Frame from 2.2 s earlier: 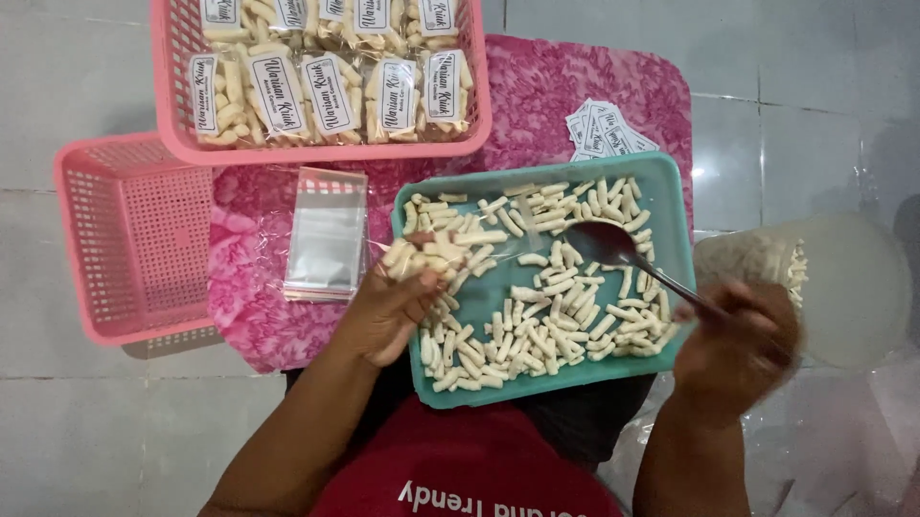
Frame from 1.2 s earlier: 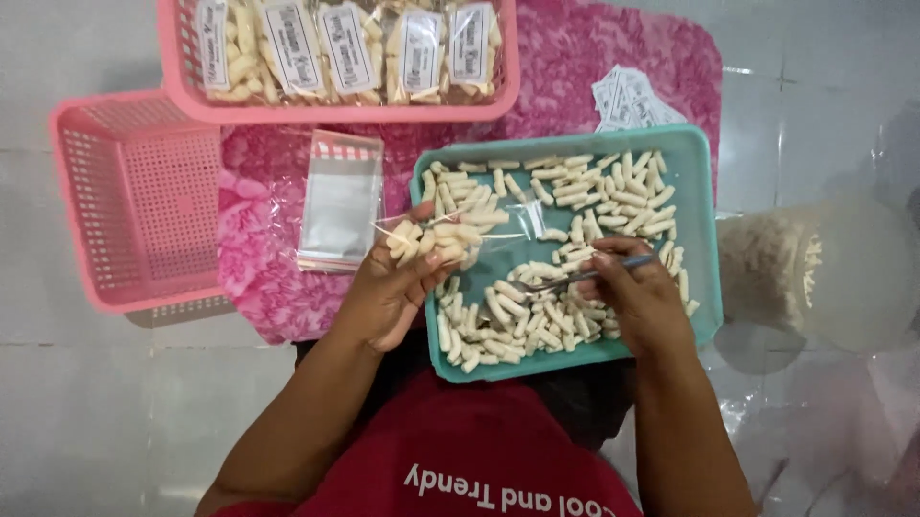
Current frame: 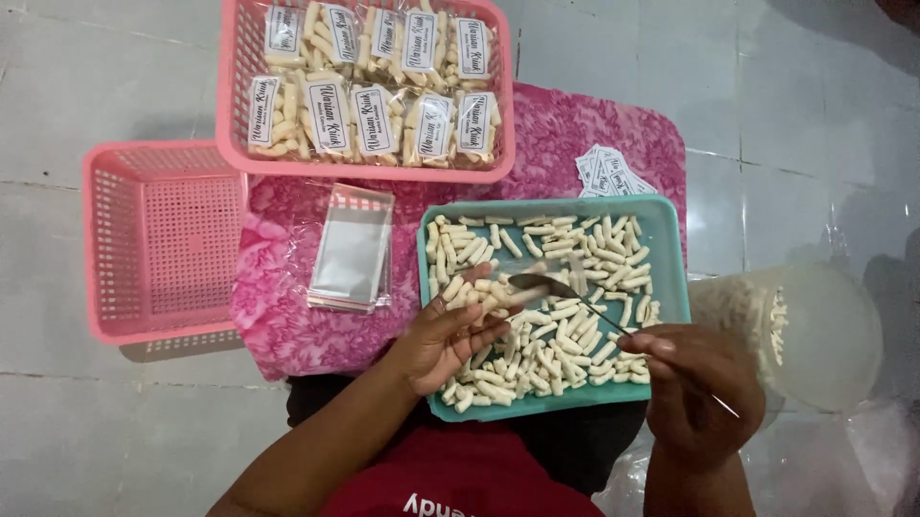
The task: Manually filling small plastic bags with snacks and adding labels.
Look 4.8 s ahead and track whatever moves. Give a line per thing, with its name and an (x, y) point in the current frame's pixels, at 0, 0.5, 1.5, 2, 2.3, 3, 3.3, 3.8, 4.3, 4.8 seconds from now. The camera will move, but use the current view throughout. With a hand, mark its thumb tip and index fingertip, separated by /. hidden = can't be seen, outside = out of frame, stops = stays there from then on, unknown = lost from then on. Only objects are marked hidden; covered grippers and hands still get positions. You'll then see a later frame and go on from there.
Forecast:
clear plastic bag of snack sticks: (492, 292) (490, 292) (496, 305) (490, 304) (495, 301) (448, 270) (450, 271) (474, 280) (477, 290) (475, 289)
metal spoon: (601, 316) (605, 324) (602, 339) (645, 341) (628, 328) (576, 338) (572, 339) (699, 285) (620, 312) (706, 333)
left hand: (474, 310)/(486, 267) (479, 321)/(489, 291) (474, 304)/(507, 306) (473, 311)/(484, 305) (473, 312)/(492, 309) (419, 282)/(434, 263) (420, 282)/(442, 268) (445, 286)/(474, 273) (449, 291)/(476, 284) (446, 289)/(480, 282)
right hand: (659, 358)/(672, 350) (654, 377)/(662, 366) (647, 376)/(648, 364) (721, 394)/(734, 376) (688, 372)/(694, 353) (608, 336)/(603, 325) (609, 319)/(602, 306) (780, 287)/(795, 266) (688, 335)/(699, 312) (808, 372)/(815, 373)

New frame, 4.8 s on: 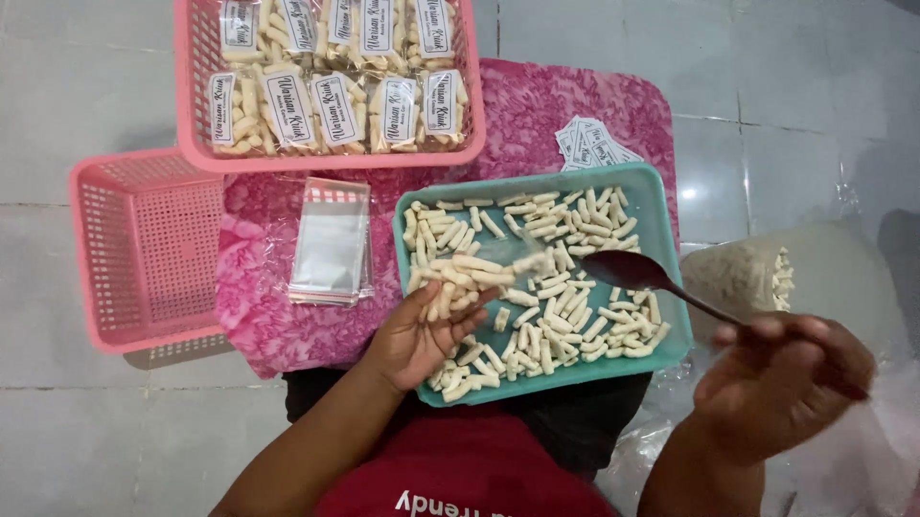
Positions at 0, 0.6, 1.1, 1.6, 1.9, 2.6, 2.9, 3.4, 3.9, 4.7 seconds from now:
clear plastic bag of snack sticks: (463, 281) (476, 311) (496, 358) (494, 365) (505, 372) (512, 375) (500, 374) (486, 362) (487, 365) (481, 356)
metal spoon: (700, 304) (604, 337) stops
left hand: (432, 284)/(468, 274) (445, 310)/(479, 308) (473, 378)/(490, 346) (471, 395)/(478, 346) (483, 409)/(491, 359) (481, 401)/(485, 367) (491, 389)/(484, 359) (492, 379)/(483, 361) (500, 385)/(487, 373) (494, 381)/(489, 355)
right hand: (805, 336)/(813, 336) (623, 357)/(635, 336) (564, 322)/(554, 313) (560, 335)/(533, 297) (556, 344)/(533, 326) (521, 403)/(518, 347) (507, 405)/(513, 371) (514, 387)/(515, 353) (521, 378)/(515, 356) (514, 380)/(510, 361)

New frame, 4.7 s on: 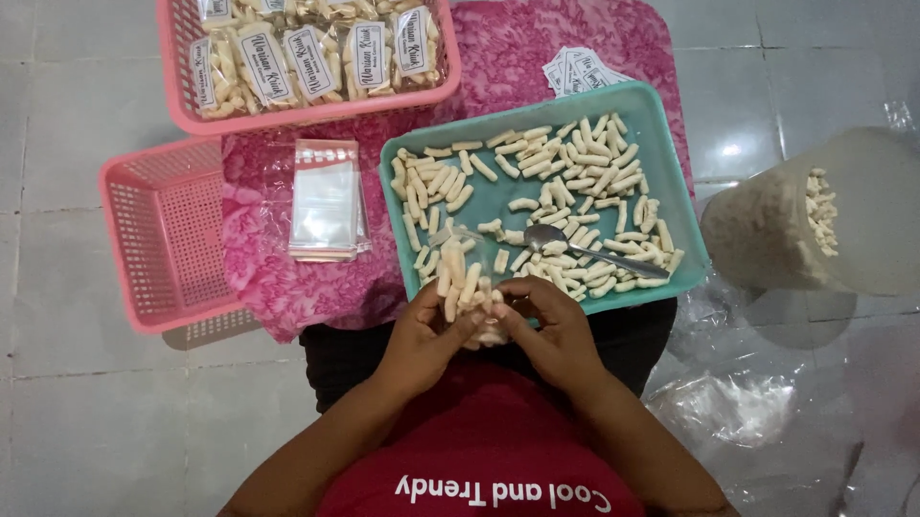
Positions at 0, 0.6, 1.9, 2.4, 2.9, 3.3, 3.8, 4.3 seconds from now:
clear plastic bag of snack sticks: (466, 290) (476, 304) (476, 325) (486, 328) (489, 331) (492, 338) (491, 335) (485, 321)
left hand: (479, 312)/(476, 290) (487, 324)/(483, 306) (459, 301)/(470, 291) (478, 312)/(480, 302) (477, 314)/(478, 293) (475, 307)/(474, 275) (479, 309)/(476, 279) (494, 329)/(484, 287)
right hand: (501, 311)/(496, 293) (502, 311)/(503, 280) (495, 315)/(492, 289) (491, 317)/(492, 282) (488, 317)/(494, 278) (499, 306)/(509, 297) (529, 281)/(531, 246) (519, 298)/(517, 266)

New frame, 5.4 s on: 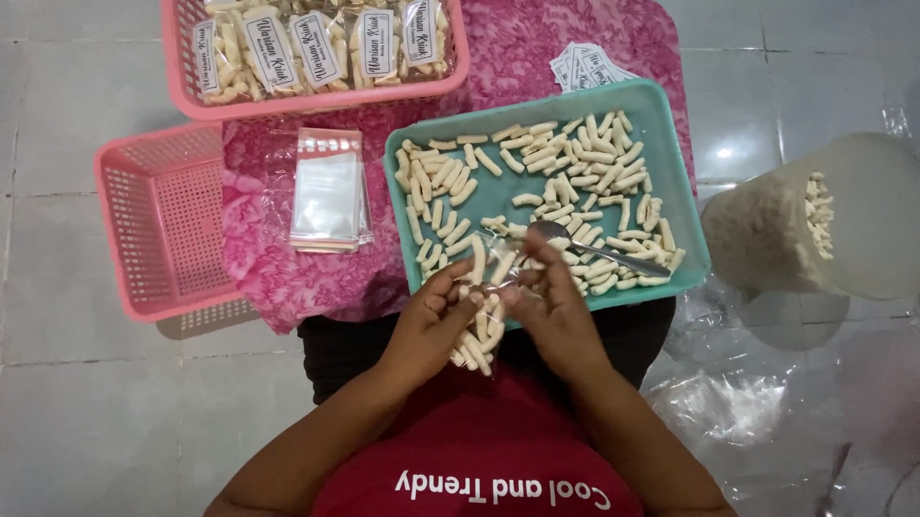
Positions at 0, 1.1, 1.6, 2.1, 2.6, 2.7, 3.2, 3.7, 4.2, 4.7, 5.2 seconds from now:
clear plastic bag of snack sticks: (482, 309) (479, 308) (482, 312) (489, 312) (482, 305) (480, 307) (476, 304) (457, 283) (405, 270) (403, 252) (394, 226)
left hand: (476, 302)/(475, 269) (468, 303)/(446, 240) (474, 306)/(450, 237) (476, 307)/(452, 239) (470, 294)/(477, 293) (464, 291)/(475, 287) (475, 299)/(478, 285) (465, 302)/(465, 259) (416, 300)/(429, 250) (403, 281)/(410, 241) (400, 270)/(395, 217)
right hand: (504, 294)/(525, 240) (501, 314)/(480, 295) (498, 317)/(473, 305) (529, 283)/(541, 225) (502, 296)/(502, 274) (508, 291)/(502, 281) (497, 285)/(489, 274) (538, 236)/(544, 198) (440, 250)/(432, 225) (528, 129)/(516, 107) (608, 114)/(623, 85)

